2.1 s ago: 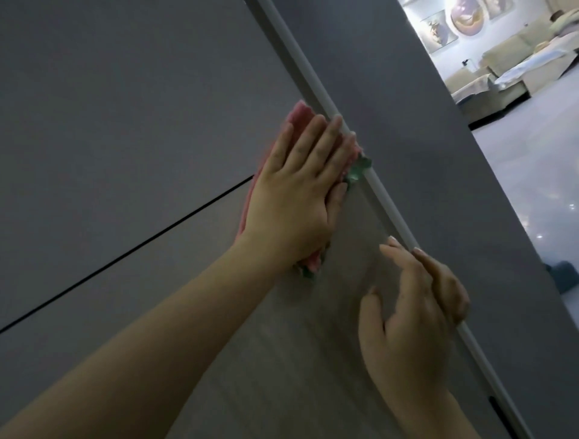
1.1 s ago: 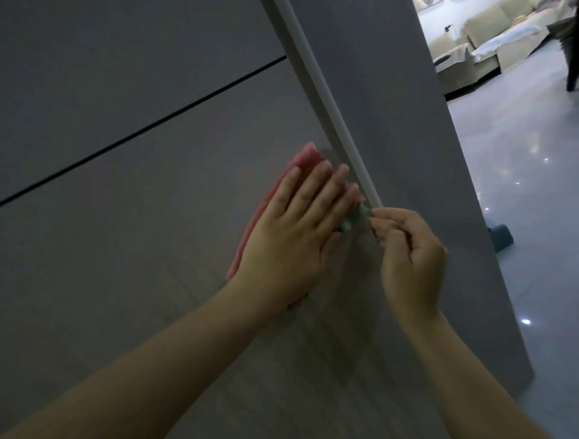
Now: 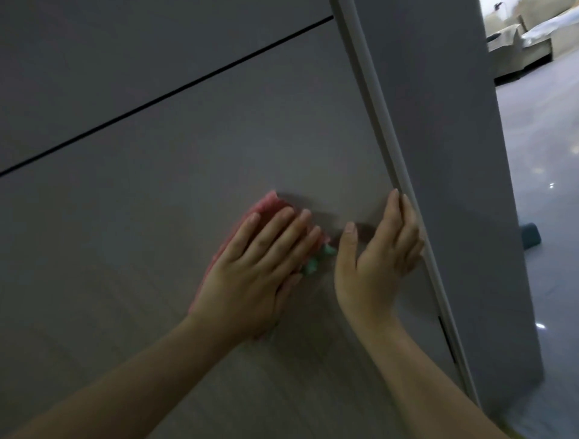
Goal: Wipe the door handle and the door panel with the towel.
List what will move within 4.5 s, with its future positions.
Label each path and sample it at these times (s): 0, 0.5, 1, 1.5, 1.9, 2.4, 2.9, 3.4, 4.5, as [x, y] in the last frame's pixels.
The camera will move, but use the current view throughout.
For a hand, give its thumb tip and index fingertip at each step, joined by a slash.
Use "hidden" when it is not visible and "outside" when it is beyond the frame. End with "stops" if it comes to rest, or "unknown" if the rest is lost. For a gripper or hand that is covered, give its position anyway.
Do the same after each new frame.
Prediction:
pink and green towel: [264, 258] [223, 265] [107, 295] [50, 334] outside outside outside outside outside
left hand: [300, 268]/[312, 224] [259, 269]/[261, 226] [148, 289]/[128, 242] [85, 322]/[56, 277] outside outside outside outside outside
right hand: [353, 222]/[394, 194] [283, 250]/[292, 208] [191, 285]/[215, 235] [114, 333]/[129, 276] [39, 369]/[27, 312] outside outside outside outside

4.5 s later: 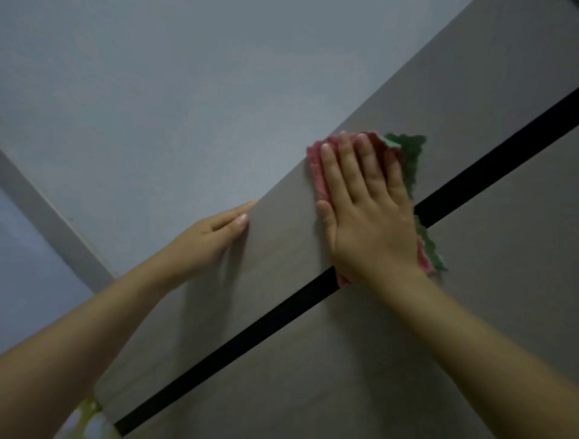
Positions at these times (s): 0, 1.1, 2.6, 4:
pink and green towel: [369, 199] [378, 286] [570, 379] outside
left hand: [248, 216]/[265, 203] [267, 227]/[264, 210] [453, 324]/[436, 250] [463, 324]/[445, 258]
right hand: [324, 193]/[334, 141] [339, 286]/[329, 241] [529, 351]/[575, 319] outside

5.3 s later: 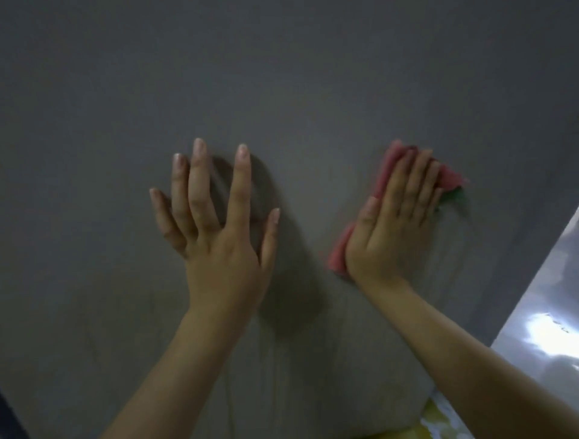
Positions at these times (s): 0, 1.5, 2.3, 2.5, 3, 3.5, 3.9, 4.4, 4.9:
pink and green towel: [396, 204] [449, 244] [416, 321] [454, 304] [426, 301] [361, 302] [343, 293] [273, 298] [238, 315]
left hand: [270, 201]/[234, 149] [393, 213]/[384, 167] [412, 258]/[414, 217] [406, 258]/[404, 218] [366, 268]/[374, 225] [301, 267]/[292, 221] [281, 267]/[272, 222] [165, 274]/[156, 227] [124, 274]/[116, 230]
right hand: [380, 193]/[411, 154] [432, 232]/[454, 203] [399, 305]/[410, 276] [447, 290]/[465, 273] [408, 288]/[426, 266] [334, 295]/[344, 264] [315, 288]/[328, 255] [241, 299]/[226, 267] [219, 318]/[180, 296]

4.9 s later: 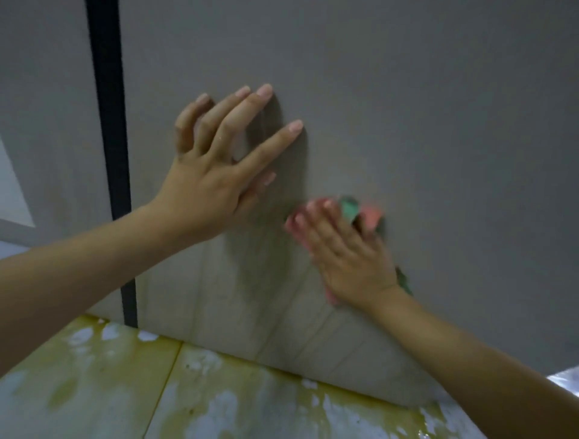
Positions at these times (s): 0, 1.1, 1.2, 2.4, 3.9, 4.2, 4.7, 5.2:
pink and green towel: [344, 244] [239, 141] [199, 143] [97, 145] [85, 242] [122, 270] [120, 287] [119, 300]
left hand: [271, 162]/[285, 115] [126, 126]/[105, 70] [111, 122]/[88, 64] [24, 170]/[18, 142] [53, 223]/[75, 212] [54, 224]/[76, 216] [59, 226]/[77, 219] [62, 228]/[76, 220]
right hand: [317, 240]/[304, 204] [213, 147]/[188, 90] [173, 152]/[144, 97] [85, 161]/[42, 129] [89, 257]/[36, 247] [134, 292]/[82, 287] [127, 308]/[81, 305] [118, 319]/[82, 318]

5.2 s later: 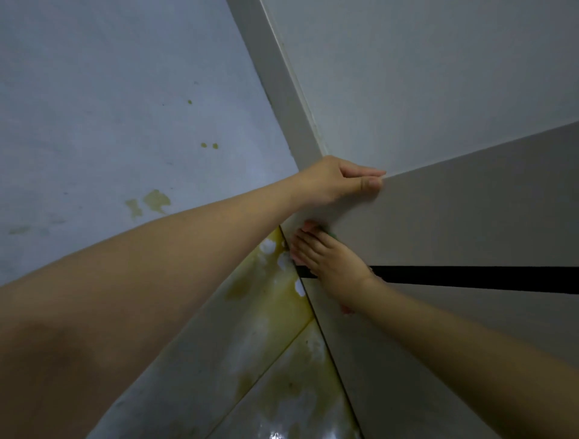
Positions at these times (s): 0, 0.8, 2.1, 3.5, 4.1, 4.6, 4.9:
pink and green towel: [324, 259] [323, 262] [322, 288] [380, 402] [431, 384] [429, 391] [538, 392]
left hand: [374, 184]/[376, 175] [374, 190]/[377, 172] [361, 228]/[322, 210] [391, 283]/[329, 242] [391, 283]/[327, 242] [392, 280]/[328, 240] [400, 279]/[331, 240]
right hand: [310, 272]/[286, 241] [306, 275]/[285, 247] [303, 291]/[286, 265] [368, 406]/[353, 376] [425, 382]/[421, 344] [421, 400]/[411, 357] [504, 366]/[545, 350]

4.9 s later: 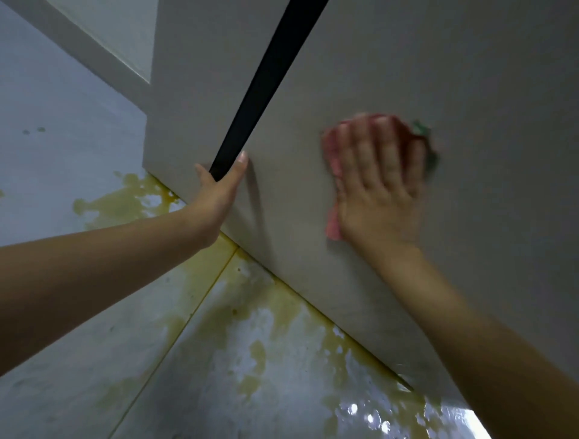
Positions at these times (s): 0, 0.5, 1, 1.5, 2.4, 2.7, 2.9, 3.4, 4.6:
pink and green towel: [376, 170] [356, 258] [284, 246] [437, 285] [398, 296] [334, 281] [341, 286] [345, 292] [339, 315]
left hand: [244, 150]/[198, 162] [250, 161]/[196, 163] [257, 167]/[207, 148] [311, 201]/[250, 183] [326, 214]/[261, 195] stops
right hand: [354, 171]/[348, 123] [353, 266]/[325, 231] [278, 259]/[260, 233] [408, 280]/[426, 242] [393, 298]/[371, 270] [326, 293]/[303, 272] [342, 300]/[317, 277] [350, 304]/[325, 279] [335, 328]/[313, 308]

